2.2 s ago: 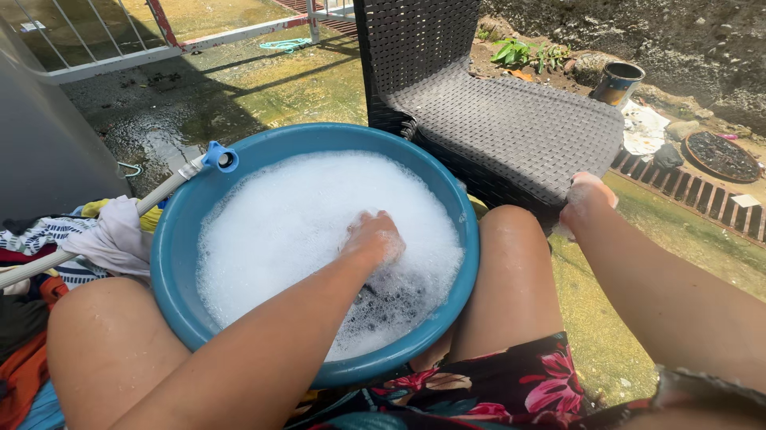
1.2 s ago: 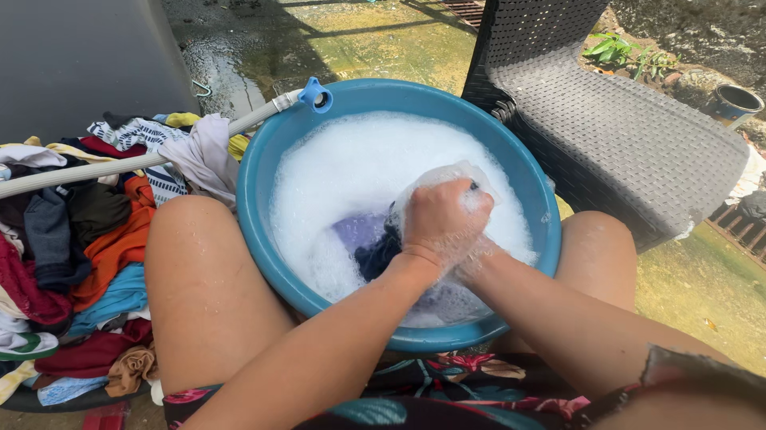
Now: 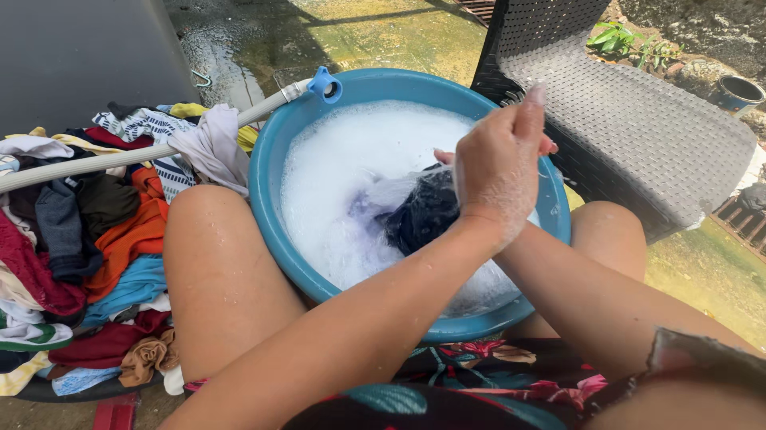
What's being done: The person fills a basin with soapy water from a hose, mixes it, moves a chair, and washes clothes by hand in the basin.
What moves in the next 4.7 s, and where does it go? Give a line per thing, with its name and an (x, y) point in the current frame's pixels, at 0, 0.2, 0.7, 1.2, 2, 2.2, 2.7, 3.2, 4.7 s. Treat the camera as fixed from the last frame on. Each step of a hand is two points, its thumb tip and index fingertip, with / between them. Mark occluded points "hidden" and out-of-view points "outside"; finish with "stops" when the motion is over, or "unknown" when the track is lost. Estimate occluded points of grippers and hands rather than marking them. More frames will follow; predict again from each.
navy garment: (425, 213) (393, 229) (403, 270) (420, 217) (434, 231) (413, 246) (454, 198) (390, 230) (421, 208)
left hand: (513, 103)/(516, 151) (528, 118)/(512, 153) (408, 248)/(397, 254) (535, 179)/(507, 180) (412, 210)/(388, 187) (408, 285)/(401, 259) (458, 158)/(438, 160) (448, 176)/(442, 197) (404, 255)/(407, 217)
right hand: (443, 165)/(441, 163) (408, 205)/(415, 178) (408, 274)/(402, 271) (452, 182)/(467, 177) (440, 213)/(433, 211) (409, 283)/(403, 277) (469, 127)/(444, 147) (419, 187)/(410, 190) (422, 253)/(416, 232)

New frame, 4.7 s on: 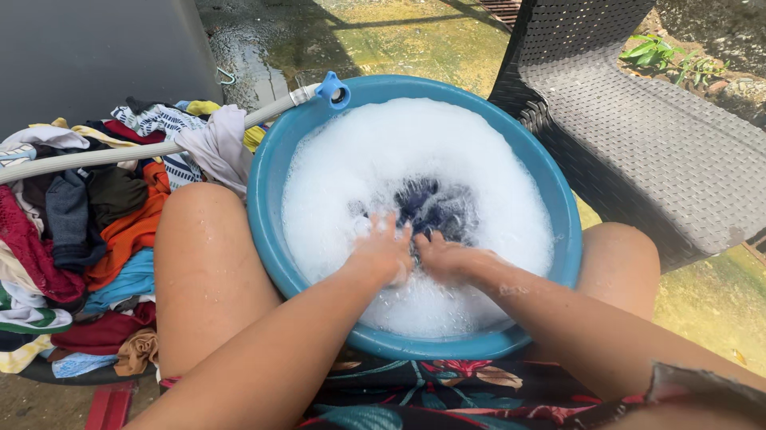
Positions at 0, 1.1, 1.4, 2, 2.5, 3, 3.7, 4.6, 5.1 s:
grey hose with blue connector: (156, 149) (156, 149) (90, 163) (172, 178) (165, 184) (41, 174) outside stops
navy garment: (425, 211) hidden hidden (369, 204) stops
pale lilac-white garment: (219, 146) (241, 172) (235, 118) (478, 84) (467, 138) (294, 47) (169, 123) (157, 142) (157, 142)
crimson and cream clothes: (33, 260) (33, 260) (33, 260) (33, 260) (33, 260) (33, 260) (17, 242) (302, 94) (395, 182)
left hand: (403, 258)/(410, 220) (225, 150)/(225, 164) (170, 50)/(193, 85) (466, 55)/outside (423, 119)/(418, 117) (168, 55)/(196, 120) (34, 229)/(4, 244) (250, 21)/(244, 30) (376, 227)/(377, 192)
right hand: (422, 258)/(418, 236) (232, 181)/(234, 168) (247, 144)/(263, 103) (438, 154)/(433, 137) (492, 131)/(490, 123) (282, 12)/outside (89, 120)/(69, 83) (369, 73)/(372, 55) (411, 223)/(400, 196)

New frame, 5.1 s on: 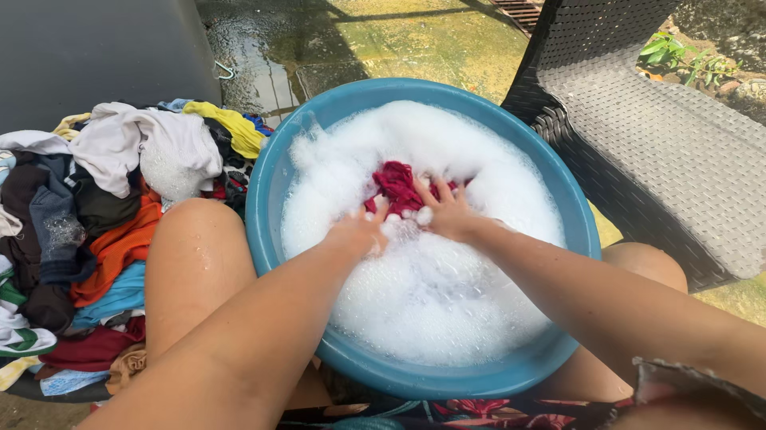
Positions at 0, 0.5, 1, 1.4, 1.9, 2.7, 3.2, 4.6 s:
pale lilac-white garment: (144, 146) (144, 146) (144, 146) (151, 185) (175, 207) (351, 78) hidden hidden
crimson and cream clothes: (405, 191) (414, 152) (337, 210) (337, 210) (337, 210) (337, 210) (337, 210) hidden
white garment with dashed blue stripes: hidden hidden hidden (149, 157) (108, 149) (446, 9) (424, 171) (488, 180)
left hand: (382, 239)/(383, 200) (451, 161)/(433, 167) (241, 181)/(233, 115) (162, 185)/(148, 159) (180, 173)/(148, 134) outside (411, 249)/(410, 204) (460, 66)/(481, 68)
right hand: (419, 233)/(408, 203) (435, 139)/(410, 150) (308, 128)/(317, 95) (249, 168)/(232, 124) (240, 181)/(227, 153) outside (451, 240)/(436, 211) (586, 141)/(548, 123)

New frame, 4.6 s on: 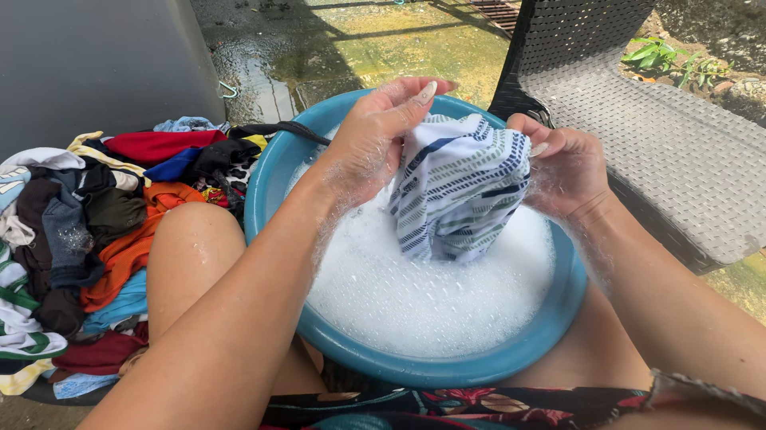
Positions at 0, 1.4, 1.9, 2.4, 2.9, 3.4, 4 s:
white garment with dashed blue stripes: (457, 185) hidden (411, 272) (411, 272) (411, 272) hidden hidden
royal blue and black garment: (175, 166) (175, 166) (160, 162) (143, 157) (365, 124) (358, 209) (364, 181)
orange garment: (132, 239) (132, 239) (132, 239) (132, 239) (132, 239) (156, 226) (36, 180)
left hand: (424, 88)/(447, 88) (371, 300)/(370, 295) (202, 162)/(192, 156) (170, 148)/(167, 160) (196, 181)/(190, 186) (172, 243)/(165, 239) (68, 57)/(125, 81)
right hand: (549, 146)/(515, 132) (428, 303)/(428, 297) (345, 121)/(350, 134) (224, 191)/(224, 165) (378, 100)/(365, 101) (352, 286)/(347, 269) (188, 174)/(172, 107)

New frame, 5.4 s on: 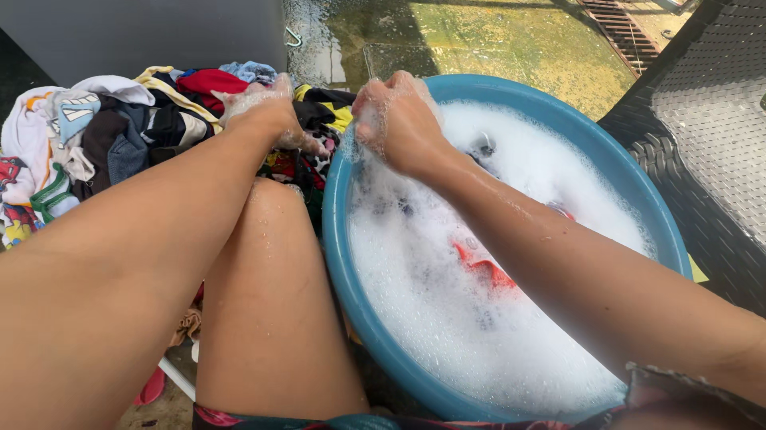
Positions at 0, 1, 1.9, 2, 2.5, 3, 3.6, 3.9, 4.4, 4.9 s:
leopard, red and black patterned clothes: (305, 141) outside (483, 168) (467, 182) (563, 136) (475, 199) (481, 187) (498, 238) (584, 167) (584, 167)
white cartoon-print clothes with colored trim: (30, 161) (30, 161) (30, 161) (30, 161) (30, 161) (30, 161) (30, 161) (30, 161) (30, 161) (53, 154)
left hand: (322, 139)/(284, 77) outside (471, 209)/(469, 147) (450, 194)/(455, 158) (427, 184)/(423, 179) (400, 151)/(395, 154) (429, 246)/(420, 216) (410, 204)/(408, 205) (250, 72)/(233, 59) (148, 172)/(88, 169)
right hand: (361, 133)/(362, 113) outside (474, 198)/(494, 155) (473, 199)/(486, 161) (494, 186)/(497, 191) (539, 240)/(530, 219) (502, 191)/(530, 142) (503, 201)/(507, 204) (378, 106)/(380, 106) (197, 182)/(186, 151)

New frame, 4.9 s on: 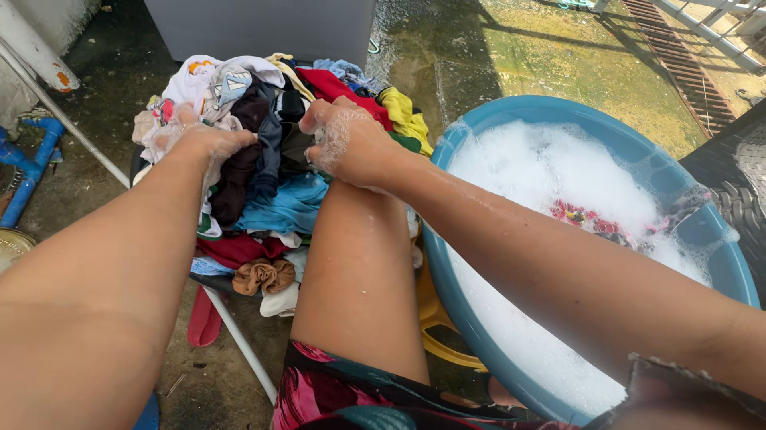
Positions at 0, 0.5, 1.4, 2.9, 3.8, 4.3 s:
white cartoon-print clothes with colored trim: (189, 105) (218, 77) (537, 156) (637, 161) stops
dark brown garment: (242, 155) (258, 115) (626, 220) (721, 251) (474, 263) (723, 237)
left hand: (255, 138)/(202, 124) (238, 79)/(221, 58) (550, 233)/(546, 162) (599, 183)/(586, 145) (495, 258)/(494, 237) (646, 198)/(626, 181)
right hand: (315, 156)/(312, 127) (333, 102)/(343, 88) (550, 211)/(583, 176) outside (537, 301)/(534, 285) outside

